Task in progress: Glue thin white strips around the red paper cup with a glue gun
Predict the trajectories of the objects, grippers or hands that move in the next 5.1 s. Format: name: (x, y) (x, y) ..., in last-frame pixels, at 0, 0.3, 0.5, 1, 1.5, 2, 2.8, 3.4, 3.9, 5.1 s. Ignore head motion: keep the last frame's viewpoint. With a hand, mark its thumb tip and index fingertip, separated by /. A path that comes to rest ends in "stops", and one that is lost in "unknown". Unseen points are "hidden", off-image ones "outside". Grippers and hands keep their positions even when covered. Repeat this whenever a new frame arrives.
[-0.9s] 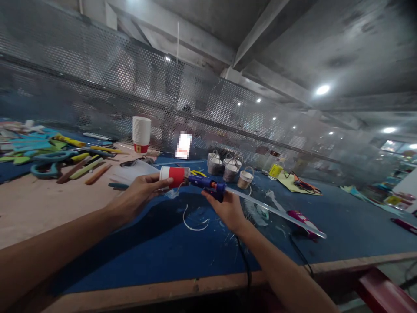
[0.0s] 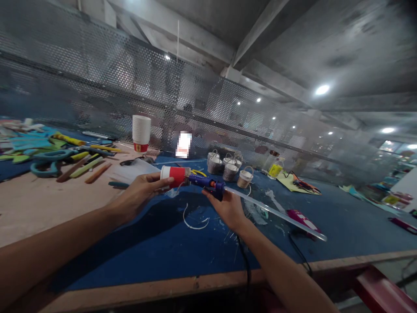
blue hot glue gun: (208, 184) (209, 184) (209, 184) (209, 185) (209, 185) (209, 186) (208, 186) (209, 184) (210, 182) (221, 175)
right hand: (203, 192)/(207, 187) (204, 192)/(207, 187) (204, 192)/(208, 188) (204, 192)/(207, 189) (205, 193)/(207, 190) (205, 194)/(207, 189) (205, 193)/(208, 190) (207, 192)/(210, 190) (207, 191)/(211, 188) (218, 179)/(219, 189)

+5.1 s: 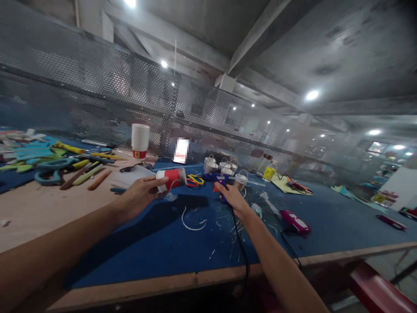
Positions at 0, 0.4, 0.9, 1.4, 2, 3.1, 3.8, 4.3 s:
red and white paper cup: (171, 179) (170, 179) (174, 183) (176, 189) (181, 193) (183, 195) stops
blue hot glue gun: (217, 179) (219, 189) (218, 199) stops
left hand: (172, 178)/(172, 180) (173, 181)/(169, 181) (175, 182)/(174, 183) (180, 190)/(181, 189) (182, 192)/(184, 192) (184, 195)/(186, 195) stops
right hand: (214, 183)/(215, 192) (219, 190)/(229, 203) (211, 186)/(210, 183) (180, 195)/(179, 195) (190, 187)/(190, 188) (192, 187)/(196, 189) stops

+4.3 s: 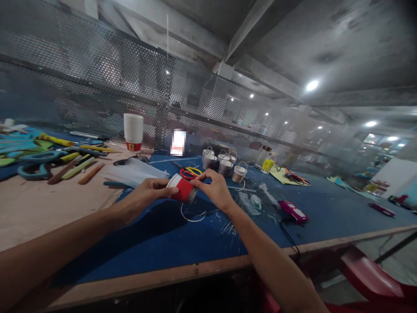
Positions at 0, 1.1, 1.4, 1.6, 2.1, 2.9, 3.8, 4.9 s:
red and white paper cup: (182, 189) (182, 189) (183, 188) (182, 184) (180, 182) (176, 180) (172, 176) (172, 176)
blue hot glue gun: (218, 191) (218, 191) (218, 191) (218, 191) (218, 191) (218, 191) (226, 168) (207, 184)
left hand: (181, 189)/(187, 189) (180, 192)/(186, 191) (181, 190)/(186, 188) (180, 186)/(184, 185) (179, 184)/(182, 182) (177, 180)/(177, 183) (173, 178)/(175, 179) (173, 179)/(176, 179)
right hand: (191, 181)/(195, 184) (191, 181)/(196, 184) (204, 166)/(198, 176) (197, 172)/(194, 174) (194, 174)/(193, 171) (213, 174)/(213, 174) (220, 172)/(224, 179) (200, 194)/(201, 190)

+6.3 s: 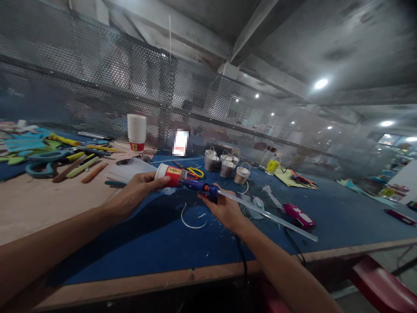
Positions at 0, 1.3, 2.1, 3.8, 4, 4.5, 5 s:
blue hot glue gun: (202, 188) (205, 184) (223, 171) (225, 194) stops
right hand: (199, 196)/(205, 193) (202, 193)/(207, 189) (220, 174)/(218, 186) (223, 154)/(219, 156) (275, 180)/(269, 178) (251, 231)/(245, 231) (219, 191)/(215, 191)

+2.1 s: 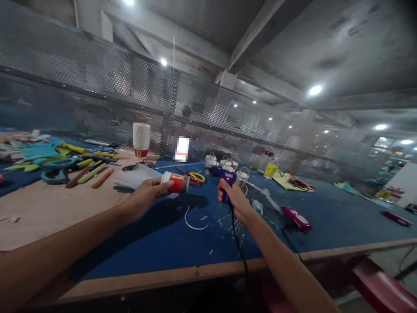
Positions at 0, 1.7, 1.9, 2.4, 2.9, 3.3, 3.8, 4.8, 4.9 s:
red and white paper cup: (175, 183) hidden (177, 184) (177, 184) (178, 187) (177, 186) (179, 188) (181, 191) (181, 191)
blue hot glue gun: (223, 175) (225, 197) stops
right hand: (221, 178)/(219, 189) (223, 160)/(220, 162) (269, 182)/(264, 181) (250, 232)/(245, 232) (220, 194)/(216, 194) (188, 182)/(184, 183) (185, 192)/(186, 192) (189, 188)/(190, 189) (189, 189)/(190, 189)

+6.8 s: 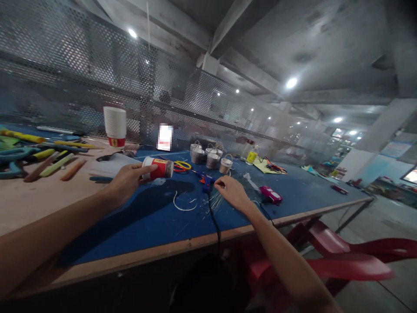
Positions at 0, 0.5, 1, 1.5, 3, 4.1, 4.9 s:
blue hot glue gun: (205, 178) (205, 178) (213, 167) (197, 141) (196, 154) (196, 156) (198, 153)
right hand: (218, 185)/(216, 186) (202, 180)/(210, 189) (218, 173)/(222, 183) (198, 159)/(201, 162) (193, 168)/(195, 169) (191, 171)/(195, 172) (193, 168)/(198, 173)

